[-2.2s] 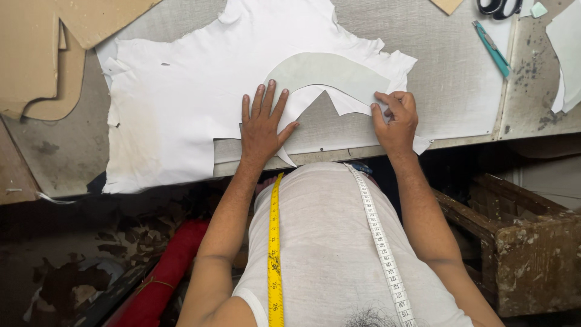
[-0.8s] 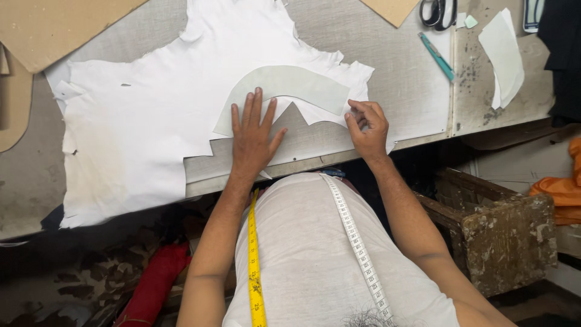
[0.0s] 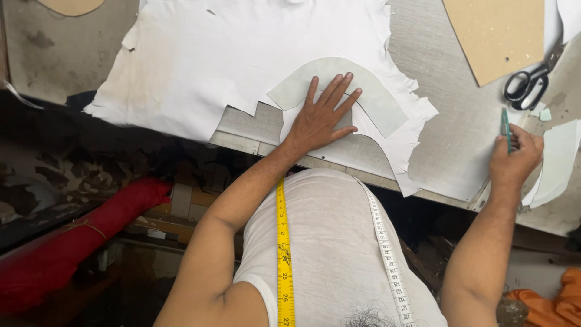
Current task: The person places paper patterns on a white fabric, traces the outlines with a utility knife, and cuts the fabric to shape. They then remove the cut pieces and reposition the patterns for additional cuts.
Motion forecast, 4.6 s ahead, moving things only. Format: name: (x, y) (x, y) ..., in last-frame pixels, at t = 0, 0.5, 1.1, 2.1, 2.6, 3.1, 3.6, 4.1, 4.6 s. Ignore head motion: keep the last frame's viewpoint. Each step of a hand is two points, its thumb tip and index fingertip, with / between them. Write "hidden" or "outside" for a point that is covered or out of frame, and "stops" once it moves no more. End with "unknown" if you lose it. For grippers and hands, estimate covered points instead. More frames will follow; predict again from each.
curved pale green pattern strip: (343, 70) (343, 70) (343, 70) (343, 70) (343, 70) (343, 70) (337, 79) (333, 82) (328, 82)
teal utility knife: (506, 130) (439, 113) (327, 67) (263, 79) (345, 39) (399, 91) (400, 100) (405, 112) (395, 118)
left hand: (356, 133)/(359, 92) (320, 134)/(317, 108) (327, 130)/(314, 95) (330, 129)/(317, 97) (306, 126)/(283, 99) (290, 126)/(272, 103) (294, 127)/(273, 100) stops
right hand: (504, 142)/(511, 130) (439, 110)/(445, 96) (337, 75)/(329, 58) (276, 79)/(262, 74) (351, 44)/(343, 35) (404, 96)/(402, 84) (405, 104)/(403, 90) (400, 115)/(407, 93) (385, 124)/(404, 99)

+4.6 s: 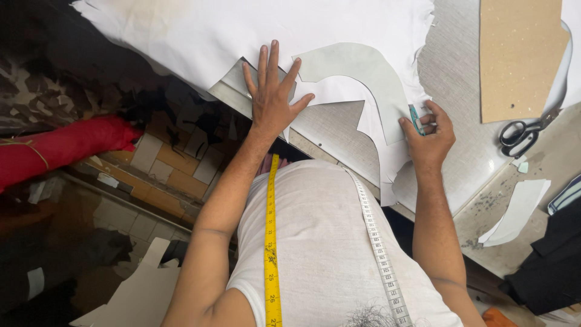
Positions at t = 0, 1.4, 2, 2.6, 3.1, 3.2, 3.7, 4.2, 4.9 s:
teal utility knife: (416, 120) (376, 45) (295, 45) (347, 41) (374, 48) (379, 50) (393, 64) (407, 87) (420, 138)
left hand: (314, 97)/(301, 61) (361, 119)/(361, 80) (357, 115)/(354, 78) (357, 117)/(358, 78) (358, 118)/(359, 78) stops
right hand: (402, 123)/(428, 104) (379, 56)/(374, 37) (310, 47)/(295, 41) (360, 44)/(349, 40) (388, 52)/(384, 48) (391, 55)/(388, 51) (399, 73)/(398, 65) (408, 94)/(408, 83) (420, 144)/(421, 135)

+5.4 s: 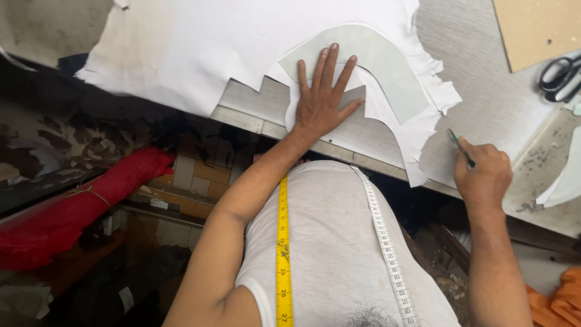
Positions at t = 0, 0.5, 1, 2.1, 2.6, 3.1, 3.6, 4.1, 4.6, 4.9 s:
curved pale green pattern strip: (366, 45) (366, 45) (366, 45) (366, 45) (379, 54) (368, 47) outside (202, 35) stops
teal utility knife: (461, 148) (332, 115) (291, 83) (421, 113) (488, 104) (507, 141) stops
narrow cardboard pattern: (537, 27) (537, 27) (537, 27) (537, 27) (537, 27) (537, 27) (537, 27) (537, 27) outside outside
curved white fabric piece: hidden hidden hidden (360, 78) (360, 78) (360, 78) (384, 62) (377, 100) stops
left hand: (364, 102)/(353, 58) (283, 81)/(289, 56) (288, 80)/(301, 61) (291, 73)/(295, 59) (315, 68)/(311, 36) (307, 48)/(304, 43) (157, 3)/outside outside outside outside
right hand: (461, 150)/(463, 144) (343, 122)/(343, 102) (305, 92)/(305, 75) (414, 130)/(423, 116) (471, 111)/(483, 98) (417, 123)/(443, 112) (422, 124)/(439, 117) (474, 119)/(492, 110) (529, 38)/(542, 53) (509, 56)/(561, 71)

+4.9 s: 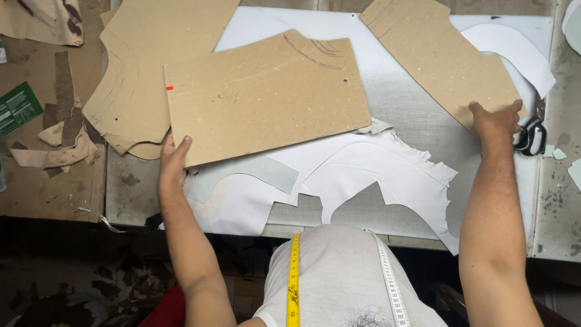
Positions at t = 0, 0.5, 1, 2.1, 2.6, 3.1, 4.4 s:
wide cardboard pattern with red mark: (268, 98) (285, 117) (291, 110) (288, 119) (275, 108) stops
narrow cardboard pattern: (440, 59) (462, 85) (462, 85) (446, 55) (415, 124) (407, 138) (399, 139)
curved white fabric piece: (372, 163) (372, 163) (373, 169) (418, 247) stops
left hand: (189, 137)/(185, 126) (190, 153)/(192, 144) (217, 159)/(207, 146) (325, 179)/(329, 155) (312, 149)/(311, 135) (367, 101)/(362, 66) unknown
right hand: (471, 109)/(523, 103) (421, 114)/(425, 107) (426, 210)/(434, 206) (459, 92)/(509, 65) (459, 176)/(460, 166) (440, 195)/(443, 186) (449, 199)/(444, 187)

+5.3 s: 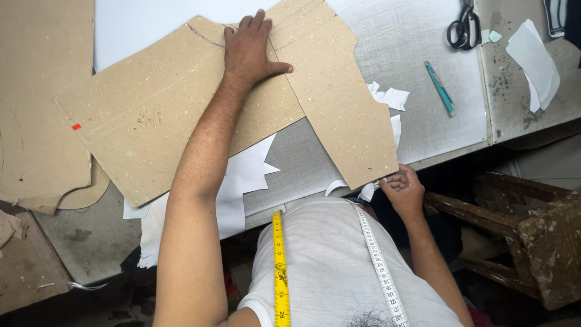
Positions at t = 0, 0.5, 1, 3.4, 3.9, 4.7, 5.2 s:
curved white fabric piece: (369, 191) (523, 118) (286, 121) outside (264, 40) (260, 11) (277, 38)
left hand: (291, 74)/(267, 21) (299, 64)/(271, 13) (284, 121)/(285, 109) (207, 20)/(211, 10) (191, 47)/(182, 55) (178, 3)/(174, 1) (291, 67)/(261, 37)
right hand: (383, 183)/(393, 171) (532, 146)/(536, 121) (315, 132)/(314, 124) outside (333, 13)/outside (344, 11)/outside (328, 9)/(322, 12)

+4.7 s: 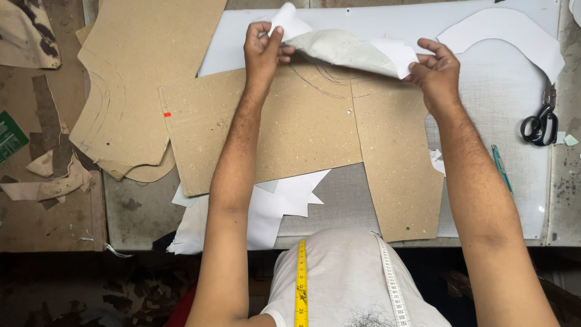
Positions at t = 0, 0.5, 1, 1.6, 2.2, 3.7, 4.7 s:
curved pale green pattern strip: (182, 197) (182, 197) (253, 180) (218, 188) (179, 171) (221, 145) (221, 145)
curved white fabric piece: (343, 50) (360, 70) (360, 85) (360, 102) (334, 86) (326, 133) (323, 138)
left hand: (277, 28)/(274, 25) (354, 101)/(335, 71) (266, 190)/(260, 181) (205, 194)/(205, 189) (263, 143)/(225, 103) (319, 141)/(317, 129) (289, 153)/(284, 143)
right hand: (413, 67)/(421, 42) (401, 62)/(395, 63) unknown

